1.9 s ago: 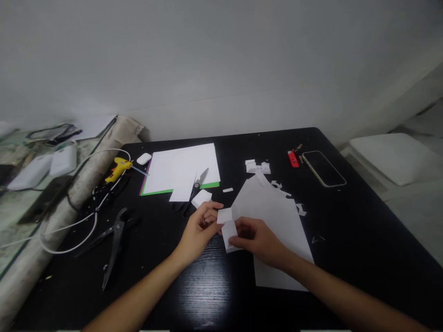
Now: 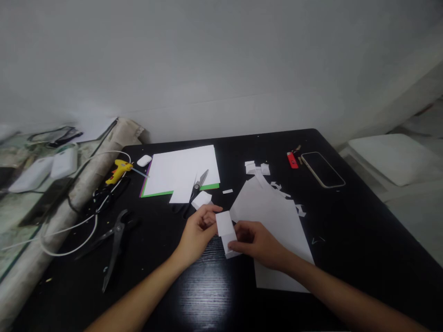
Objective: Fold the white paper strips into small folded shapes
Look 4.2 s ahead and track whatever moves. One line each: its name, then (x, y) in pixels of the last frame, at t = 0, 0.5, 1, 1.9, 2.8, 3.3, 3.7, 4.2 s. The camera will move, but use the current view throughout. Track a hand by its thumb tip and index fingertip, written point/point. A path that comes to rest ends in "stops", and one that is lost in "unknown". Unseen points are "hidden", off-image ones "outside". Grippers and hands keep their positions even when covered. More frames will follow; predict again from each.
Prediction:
white paper strip: (227, 233) (227, 233) (232, 236) (234, 237) (231, 239) (234, 227) stops
left hand: (224, 221)/(221, 211) (222, 215)/(223, 210) (226, 220)/(225, 215) (230, 227)/(229, 231) (229, 224)/(222, 239) (232, 231)/(231, 230) (230, 228)/(229, 224) (231, 229)/(228, 222)
right hand: (228, 247)/(229, 242) (227, 246)/(226, 237) (230, 234)/(226, 231) (231, 229)/(234, 222) (232, 227)/(237, 233) (238, 217)/(242, 219) (240, 217)/(242, 216) (236, 224)/(239, 223)

